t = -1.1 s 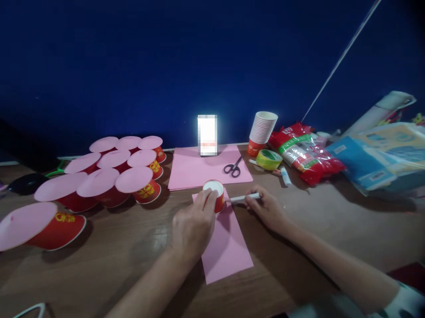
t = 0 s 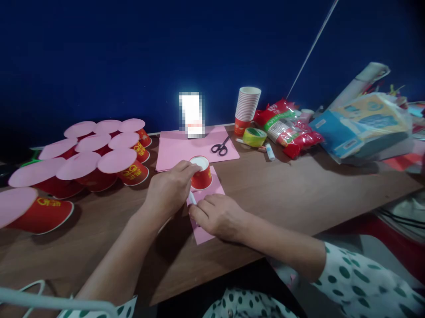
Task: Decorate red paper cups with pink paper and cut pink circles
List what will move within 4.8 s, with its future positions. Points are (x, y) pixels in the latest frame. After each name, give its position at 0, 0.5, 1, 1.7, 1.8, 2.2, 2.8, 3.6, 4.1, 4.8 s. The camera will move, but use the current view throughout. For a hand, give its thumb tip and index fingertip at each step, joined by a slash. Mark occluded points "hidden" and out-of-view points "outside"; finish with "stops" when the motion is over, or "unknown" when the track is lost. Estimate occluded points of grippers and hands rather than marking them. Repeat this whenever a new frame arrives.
red paper cup: (201, 173) (202, 172) (202, 172) (201, 172) (201, 172) (202, 172) (202, 172) (199, 164) (199, 160) (212, 202)
white pen: (193, 200) (193, 195) (193, 196) (210, 201) (215, 199) (224, 182) (230, 167) (247, 156) (250, 148) (247, 150)
left hand: (187, 176)/(199, 167) (185, 177)/(198, 167) (185, 177)/(199, 168) (187, 177)/(198, 167) (187, 176)/(198, 167) (188, 177)/(199, 167) (188, 177)/(199, 167) (189, 171)/(189, 164) (185, 170)/(184, 164) (202, 212)/(207, 205)
right hand: (199, 210)/(197, 211) (197, 205)/(198, 207) (196, 205)/(197, 206) (209, 206)/(207, 200) (213, 203)/(210, 198) (226, 184)/(222, 183) (235, 164)/(233, 165) (249, 154)/(248, 154) (251, 154)/(251, 149) (249, 155)/(247, 150)

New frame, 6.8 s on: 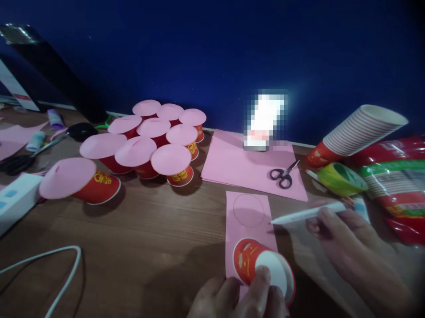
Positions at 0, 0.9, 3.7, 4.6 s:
white pen: (307, 214) (223, 236) (231, 219) (283, 228)
left hand: (245, 291)/(267, 289) (250, 299)/(269, 288) (249, 301)/(276, 291) (256, 303)/(275, 288)
right hand: (315, 207)/(312, 212) (219, 235)/(224, 237) (229, 214)/(234, 221) (293, 224)/(286, 222)

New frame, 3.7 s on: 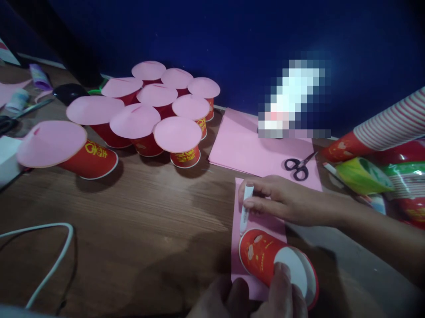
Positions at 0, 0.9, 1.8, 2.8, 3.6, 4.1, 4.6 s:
red paper cup: (277, 264) (283, 264) (300, 286) (300, 299) (303, 304) stops
white pen: (246, 208) (301, 223) (342, 311) outside outside outside outside
left hand: (257, 294)/(293, 290) (269, 301)/(294, 288) (274, 297)/(306, 290) (266, 304)/(299, 285) (270, 307)/(301, 287) stops
right hand: (245, 202)/(248, 211) (314, 220)/(304, 217) outside/(342, 313) outside outside outside outside

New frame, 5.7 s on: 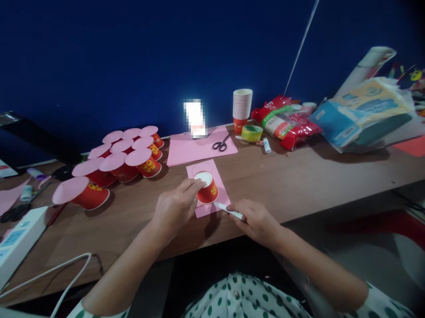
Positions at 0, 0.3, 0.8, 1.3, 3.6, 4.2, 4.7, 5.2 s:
red paper cup: (207, 187) (206, 188) (199, 183) (234, 178) (257, 150) stops
white pen: (230, 210) (239, 200) (247, 189) (263, 166) hidden (271, 158) stops
pink paper strip with traced circles: (205, 172) (205, 172) (205, 172) (205, 172) (211, 196) stops
left hand: (192, 194)/(204, 183) (192, 194)/(204, 183) (190, 189)/(191, 181) (231, 184)/(233, 178) (190, 175)/(187, 167) (188, 175)/(188, 175) (195, 183)/(193, 175) (200, 184)/(193, 175)
right hand: (232, 215)/(227, 211) (243, 206)/(237, 200) (249, 197)/(243, 190) (271, 179)/(269, 163) (256, 151)/(272, 131) (218, 149)/(217, 145) (218, 150)/(219, 150) (220, 150)/(221, 150)

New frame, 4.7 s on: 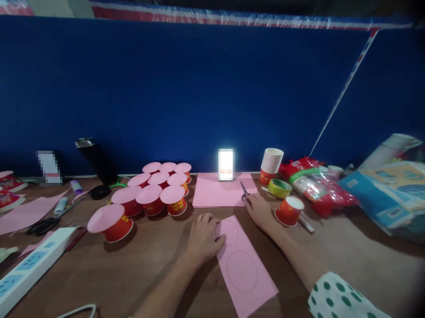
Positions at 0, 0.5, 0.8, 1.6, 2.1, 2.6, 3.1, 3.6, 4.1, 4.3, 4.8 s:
pink paper strip with traced circles: (240, 261) (240, 261) (238, 264) (238, 265) (230, 242) (231, 227) (212, 193) (202, 182) (216, 189) stops
black-handled scissors: (246, 193) (246, 196) (247, 197) (246, 198) (244, 197) (253, 196) (240, 202) (228, 224) (230, 221) stops
left hand: (222, 235)/(220, 224) (227, 238)/(220, 224) (224, 241)/(221, 229) (217, 241)/(221, 231) (215, 227)/(214, 218) (216, 214)/(212, 210) (198, 195)/(194, 194) (189, 190)/(183, 188) (202, 194)/(197, 194) stops
right hand: (246, 200)/(246, 200) (248, 201)/(249, 200) (251, 203)/(253, 202) (253, 203)/(249, 194) (251, 202)/(248, 196) (251, 197)/(251, 192) (239, 209)/(236, 197) (228, 235)/(223, 227) (228, 229)/(223, 222) stops

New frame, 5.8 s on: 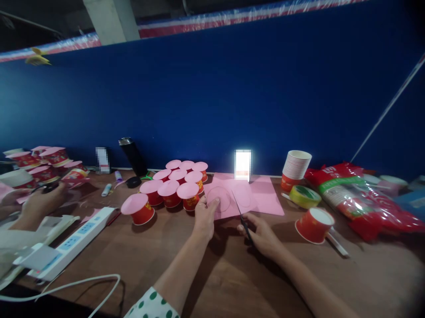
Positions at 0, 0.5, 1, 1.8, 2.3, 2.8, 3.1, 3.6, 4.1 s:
pink paper strip with traced circles: (229, 197) (231, 196) (227, 198) (228, 205) (228, 206) (231, 219) (232, 230) (240, 248) (240, 248)
black-handled scissors: (242, 219) (243, 218) (242, 217) (247, 216) (247, 215) (263, 204) (270, 202) (264, 206) (264, 204)
left hand: (219, 197)/(216, 194) (221, 198)/(217, 195) (221, 198)/(218, 197) (229, 203)/(225, 200) (230, 204)/(226, 200) (231, 208)/(227, 208) (233, 215)/(228, 216) (231, 209)/(235, 212) (229, 212)/(228, 203)
right hand: (237, 228)/(238, 225) (238, 226)/(238, 223) (238, 226)/(236, 221) (241, 223)/(238, 218) (241, 222)/(240, 220) (256, 206)/(255, 203) (266, 208)/(268, 198) (264, 212)/(265, 204) (259, 209)/(262, 201)

